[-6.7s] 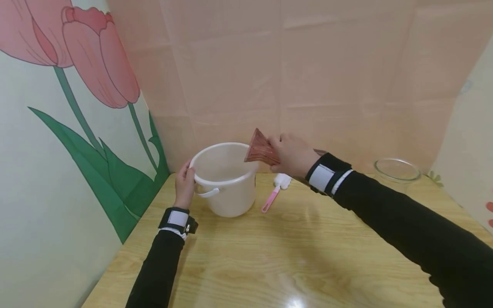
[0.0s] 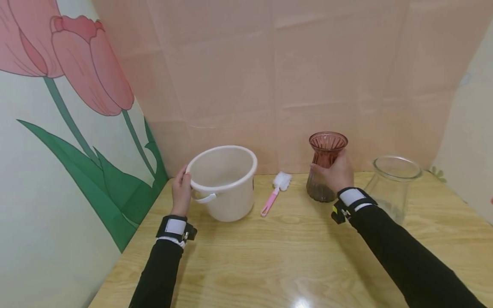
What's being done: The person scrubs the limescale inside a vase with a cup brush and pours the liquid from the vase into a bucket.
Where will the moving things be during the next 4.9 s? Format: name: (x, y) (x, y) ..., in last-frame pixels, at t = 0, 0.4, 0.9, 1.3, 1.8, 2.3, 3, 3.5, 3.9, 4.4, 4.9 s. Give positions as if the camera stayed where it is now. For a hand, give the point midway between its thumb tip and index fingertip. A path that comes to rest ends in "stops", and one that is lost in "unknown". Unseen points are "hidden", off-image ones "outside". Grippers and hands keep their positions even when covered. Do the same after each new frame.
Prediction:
clear glass vase: (389, 191) (389, 191) (389, 191) (389, 191) (389, 191) (389, 191) (389, 191) (390, 192) (389, 192) (377, 197) (360, 202)
left hand: (200, 168) (200, 168) (198, 167) (198, 160) (260, 170) (333, 196) (384, 196) (402, 196) (396, 196) (383, 203) (364, 212)
right hand: (336, 156) (336, 155) (339, 158) (342, 160) (354, 174) (403, 190) (419, 183) (408, 181) (405, 182) (391, 187) (370, 193)

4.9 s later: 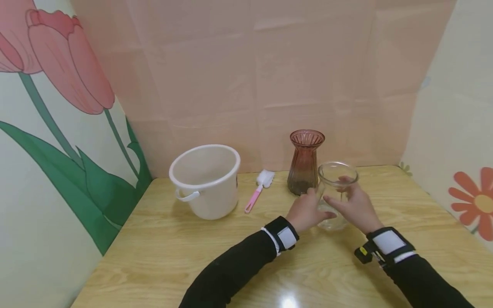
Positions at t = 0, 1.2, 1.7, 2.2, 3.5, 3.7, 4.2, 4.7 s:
clear glass vase: (335, 196) (297, 205) (287, 206) (284, 208) stops
left hand: (339, 205) (304, 215) (295, 218) (290, 218) (270, 208) (269, 210) (265, 206) (263, 204)
right hand: (344, 187) (304, 198) (295, 200) stops

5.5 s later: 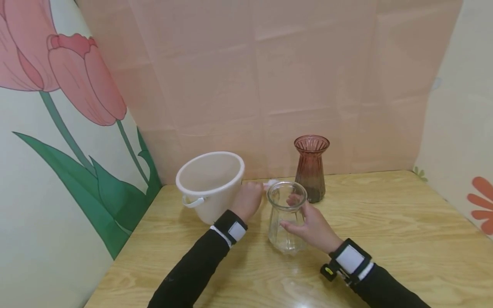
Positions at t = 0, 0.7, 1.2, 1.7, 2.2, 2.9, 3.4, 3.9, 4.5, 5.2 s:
cup brush with pink handle and white sponge head: (264, 187) (256, 167) (255, 158) (259, 168) (267, 180) (281, 190) (285, 202) stops
left hand: (271, 189) (260, 166) (252, 156) (250, 155) (269, 162) (293, 175) (301, 187) stops

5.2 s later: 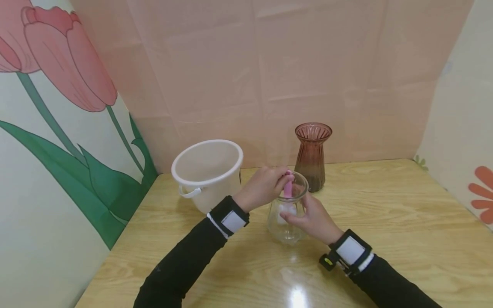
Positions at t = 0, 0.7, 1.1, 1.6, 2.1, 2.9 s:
cup brush with pink handle and white sponge head: (287, 198) (288, 204) (288, 202) (287, 194) (285, 188) (280, 169)
left hand: (304, 179) (304, 180) (304, 177) (301, 168) (299, 160) (290, 142)

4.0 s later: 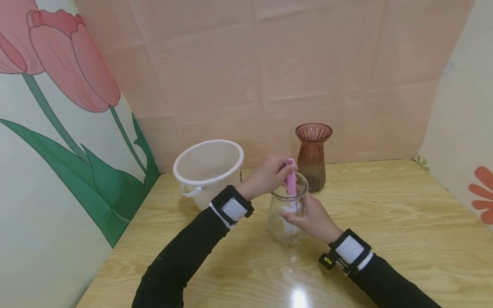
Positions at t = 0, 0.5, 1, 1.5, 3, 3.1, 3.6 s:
cup brush with pink handle and white sponge head: (292, 194) (293, 203) (292, 203) (288, 198) (286, 186) (287, 184) (287, 175)
left hand: (308, 171) (311, 184) (310, 184) (306, 181) (306, 172) (306, 170) (306, 160)

